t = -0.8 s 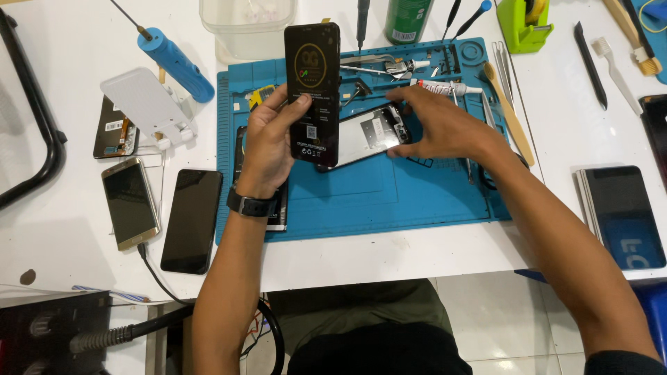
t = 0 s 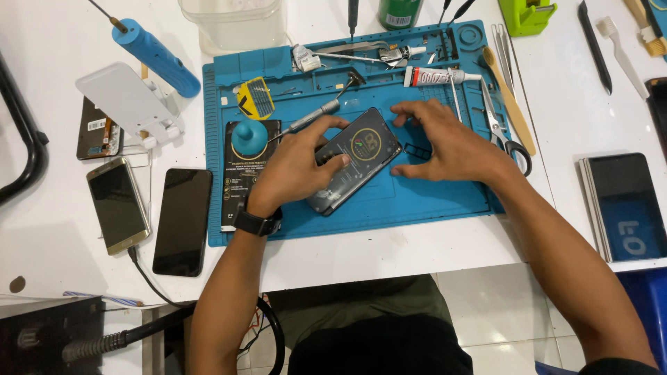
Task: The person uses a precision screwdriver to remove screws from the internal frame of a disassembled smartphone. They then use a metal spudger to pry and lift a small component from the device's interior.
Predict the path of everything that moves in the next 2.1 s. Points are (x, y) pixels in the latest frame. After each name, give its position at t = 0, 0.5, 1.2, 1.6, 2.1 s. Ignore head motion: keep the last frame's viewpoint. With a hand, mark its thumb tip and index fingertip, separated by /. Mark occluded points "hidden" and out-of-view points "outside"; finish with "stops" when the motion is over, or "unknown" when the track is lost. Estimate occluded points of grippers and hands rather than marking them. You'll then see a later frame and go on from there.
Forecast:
black screen panel with gold logo: (354, 161) (359, 161) (360, 162) (361, 163) (368, 164)
left hand: (345, 153)/(349, 120) (359, 178)/(349, 123) (365, 182)/(351, 130) (369, 183)/(353, 133) (391, 190)/(386, 141)
right hand: (399, 172)/(392, 111) (398, 167)/(391, 117) (393, 166)/(389, 119) (396, 166)/(397, 139) (401, 126)/(417, 161)

